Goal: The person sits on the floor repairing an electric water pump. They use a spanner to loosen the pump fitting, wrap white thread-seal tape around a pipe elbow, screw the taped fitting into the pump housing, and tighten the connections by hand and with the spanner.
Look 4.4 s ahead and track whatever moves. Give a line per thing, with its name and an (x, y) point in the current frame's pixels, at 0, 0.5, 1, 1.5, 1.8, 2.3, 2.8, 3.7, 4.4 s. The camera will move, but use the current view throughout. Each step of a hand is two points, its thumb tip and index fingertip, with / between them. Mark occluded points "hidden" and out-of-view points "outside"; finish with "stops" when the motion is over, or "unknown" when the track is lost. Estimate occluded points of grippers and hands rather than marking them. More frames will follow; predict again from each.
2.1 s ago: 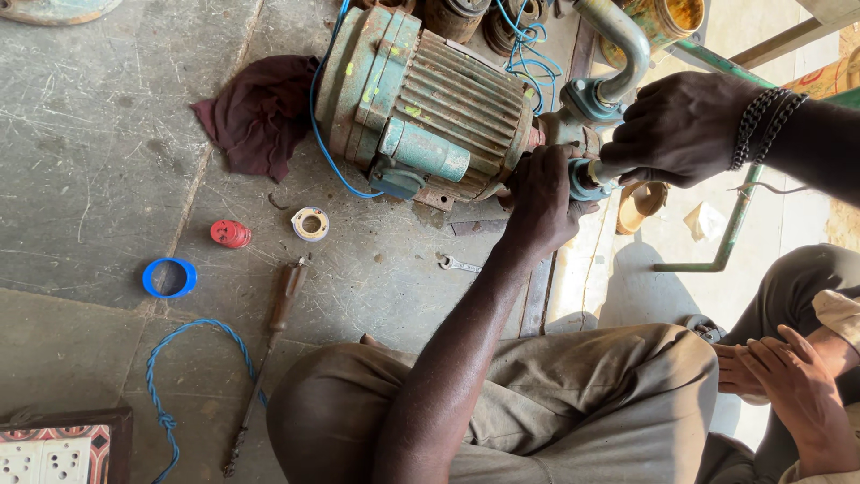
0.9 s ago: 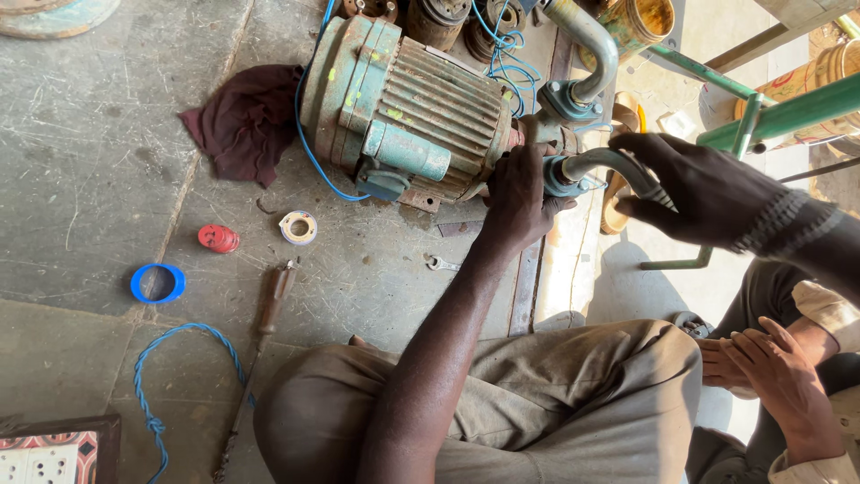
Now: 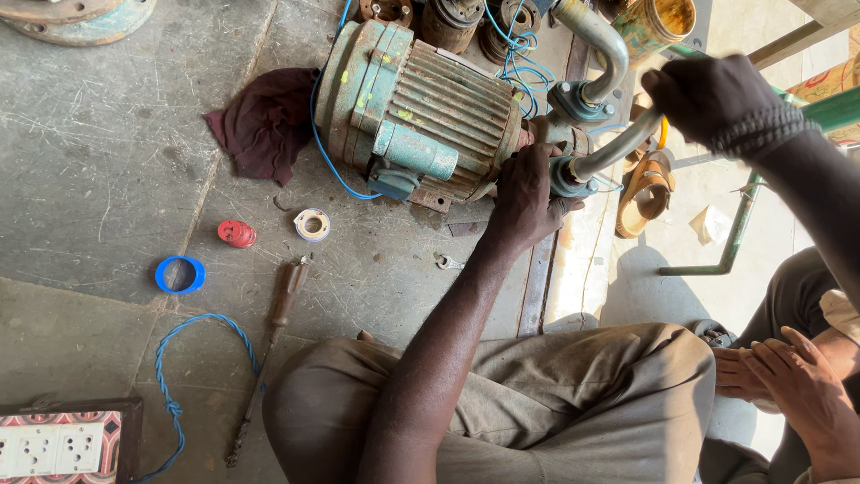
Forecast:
teal electric water pump: (443, 116) (433, 120) (413, 119) (411, 118) (424, 125) (419, 123) (413, 118) (426, 119) (433, 123)
metal pipe elbow: (621, 144) (575, 166) (622, 164) (565, 129) (610, 169) (592, 141) (595, 144) (604, 149) (593, 160)
left hand: (584, 206)/(559, 152) (571, 205)/(543, 154) (537, 191)/(524, 145) (532, 191)/(512, 141) (558, 201)/(524, 157) (549, 200)/(529, 151) (540, 193)/(522, 156) (564, 194)/(532, 151) (583, 200)/(539, 153)
right hand: (667, 312)/(644, 282) (533, 143)/(589, 133) (615, 215)/(641, 209) (537, 57)/(555, 80) (614, 222)/(636, 218) (591, 73)/(607, 98) (511, 177)/(528, 131) (579, 176)/(537, 128) (561, 151)/(580, 107)

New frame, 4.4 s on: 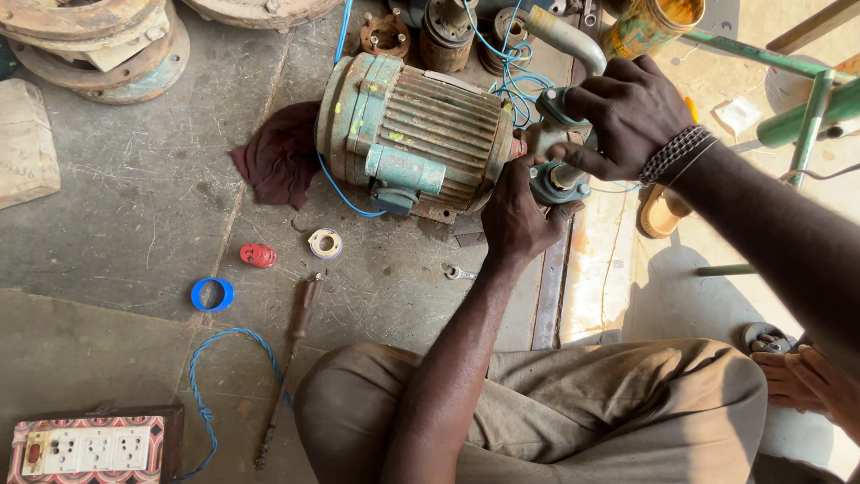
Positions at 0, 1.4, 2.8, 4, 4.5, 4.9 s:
teal electric water pump: (441, 138) (441, 143) (391, 130) (410, 146) stops
metal pipe elbow: (575, 164) (604, 143) (610, 137) (610, 137) (540, 165) (523, 176)
long wooden-handled screwdriver: (292, 356) (292, 356) hidden (697, 69) (615, 91) (616, 105)
left hand: (587, 203)/(539, 159) (593, 209)/(541, 166) (320, 270)/(307, 244) (557, 220)/(520, 175) (566, 214)/(514, 167) (567, 199)/(523, 169)
right hand: (556, 156)/(573, 111) (674, 138)/(678, 110) (501, 273)/(501, 256) (701, 89)/(713, 75) (710, 263)/(700, 251) (731, 371)/(714, 368)

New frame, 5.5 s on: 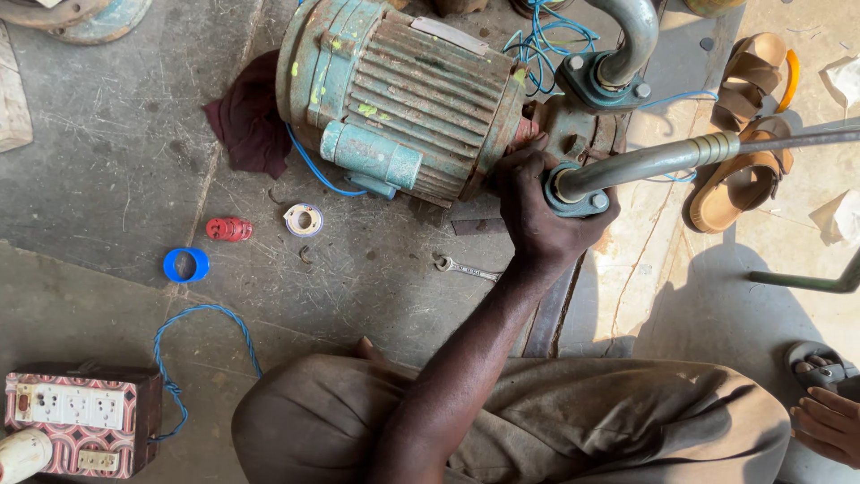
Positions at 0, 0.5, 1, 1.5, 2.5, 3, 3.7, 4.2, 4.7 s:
teal electric water pump: (423, 108) (426, 103) (431, 103) (441, 89) (431, 101) (423, 107) (432, 147) hidden hidden
metal pipe elbow: (642, 163) (639, 153) (642, 194) (613, 186) (635, 162) (617, 145) (683, 158) (726, 173) (671, 182)
long wooden-handled screwdriver: (806, 140) (804, 216) (803, 292) (750, 296) (782, 256) (766, 239) (829, 291) (854, 367) (718, 390)
left hand: (606, 176)/(555, 154) (618, 183)/(561, 148) (606, 186)/(565, 159) (588, 178)/(548, 152) (641, 289)/(657, 271) (660, 146)/(666, 107) (643, 147)/(641, 151) unknown
right hand: (800, 437)/(763, 426) (810, 446)/(756, 410) (799, 417)/(799, 389) (787, 390)/(783, 377) (814, 425)/(788, 388) (814, 434)/(762, 406) (832, 441)/(805, 421) outside outside

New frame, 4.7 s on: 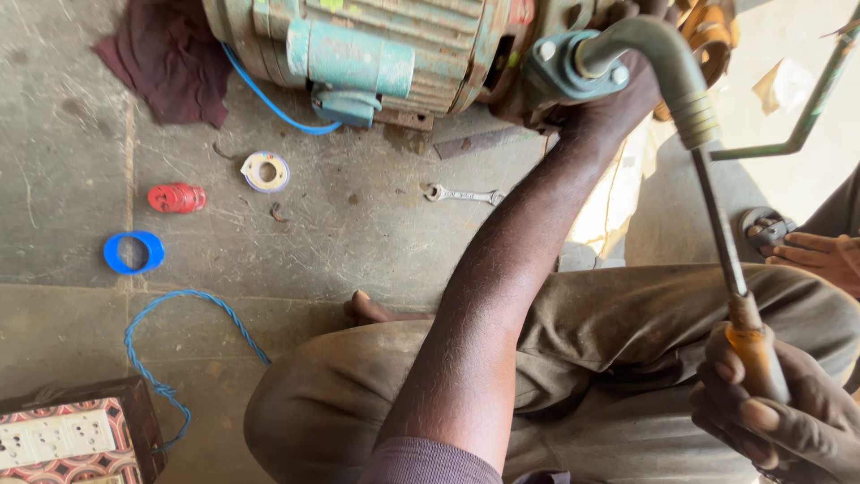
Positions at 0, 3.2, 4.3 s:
teal electric water pump: hidden (420, 55) (462, 42)
metal pipe elbow: (665, 54) (711, 35) outside
long wooden-handled screwdriver: (726, 255) (664, 221) (773, 115)
right hand: (754, 407)/(730, 378) (658, 324)/(636, 239) (803, 215)/(744, 187)

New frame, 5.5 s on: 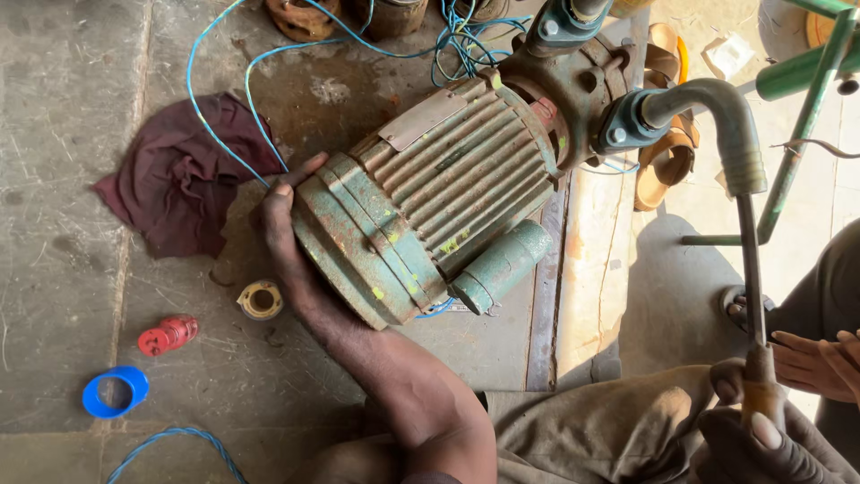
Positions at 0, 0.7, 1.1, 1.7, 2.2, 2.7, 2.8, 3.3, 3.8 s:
teal electric water pump: (450, 175) (464, 169) (470, 165) (475, 154) (461, 143) (470, 162) (467, 162) (427, 149) (419, 126)
metal pipe elbow: (723, 108) (693, 104) (678, 115) (674, 112) (718, 121) (600, 221) stops
long wooden-handled screwdriver: (754, 296) (629, 292) (586, 274) (564, 240) (570, 213) (363, 336) (484, 297) (497, 366) (458, 313)
left hand: (280, 187)/(309, 157) (316, 191)/(337, 155) (325, 189)/(343, 149) (329, 192)/(345, 152) (299, 186)/(308, 157) (392, 189)/(358, 182) (400, 180)/(358, 177) (343, 112)/(295, 89) (337, 64)/(284, 13)
right hand: (758, 421)/(723, 386) (662, 336)/(613, 324) (607, 255)/(566, 258) (548, 197)/(528, 218) (493, 206)/(474, 222) outside/(471, 452) (526, 401)/(546, 383) (525, 443)/(531, 427) (501, 344)/(503, 319)

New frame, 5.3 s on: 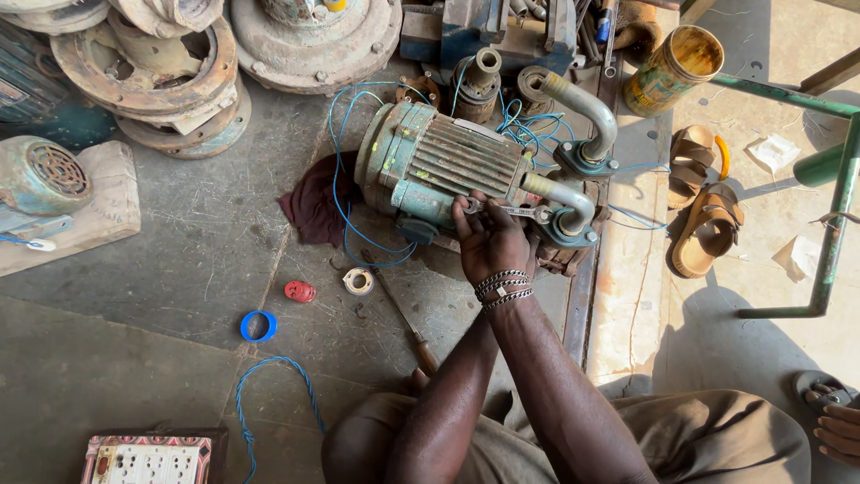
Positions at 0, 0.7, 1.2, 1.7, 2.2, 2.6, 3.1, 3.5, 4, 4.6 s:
small steel spanner: (511, 210) (511, 199) (512, 241) (502, 219) (513, 233) (622, 271) (626, 235) (627, 263) (555, 315) (538, 309)
left hand: (463, 195)/(472, 179) (475, 188)/(475, 162) (481, 226)/(492, 238) (471, 218)/(494, 191) (489, 215)/(500, 203) (536, 228)/(538, 216) (531, 231)/(534, 219) (525, 228)/(523, 215) (521, 228)/(530, 195) (514, 213)/(530, 196)
right hand: (494, 203)/(494, 199) (511, 185)/(497, 181) (527, 228)/(503, 241) (508, 209)/(488, 209) (532, 212)/(518, 219) (610, 271)/(596, 280) (589, 242)/(599, 234) (618, 267)/(611, 268) (554, 320)/(552, 313) (538, 316)/(539, 309)

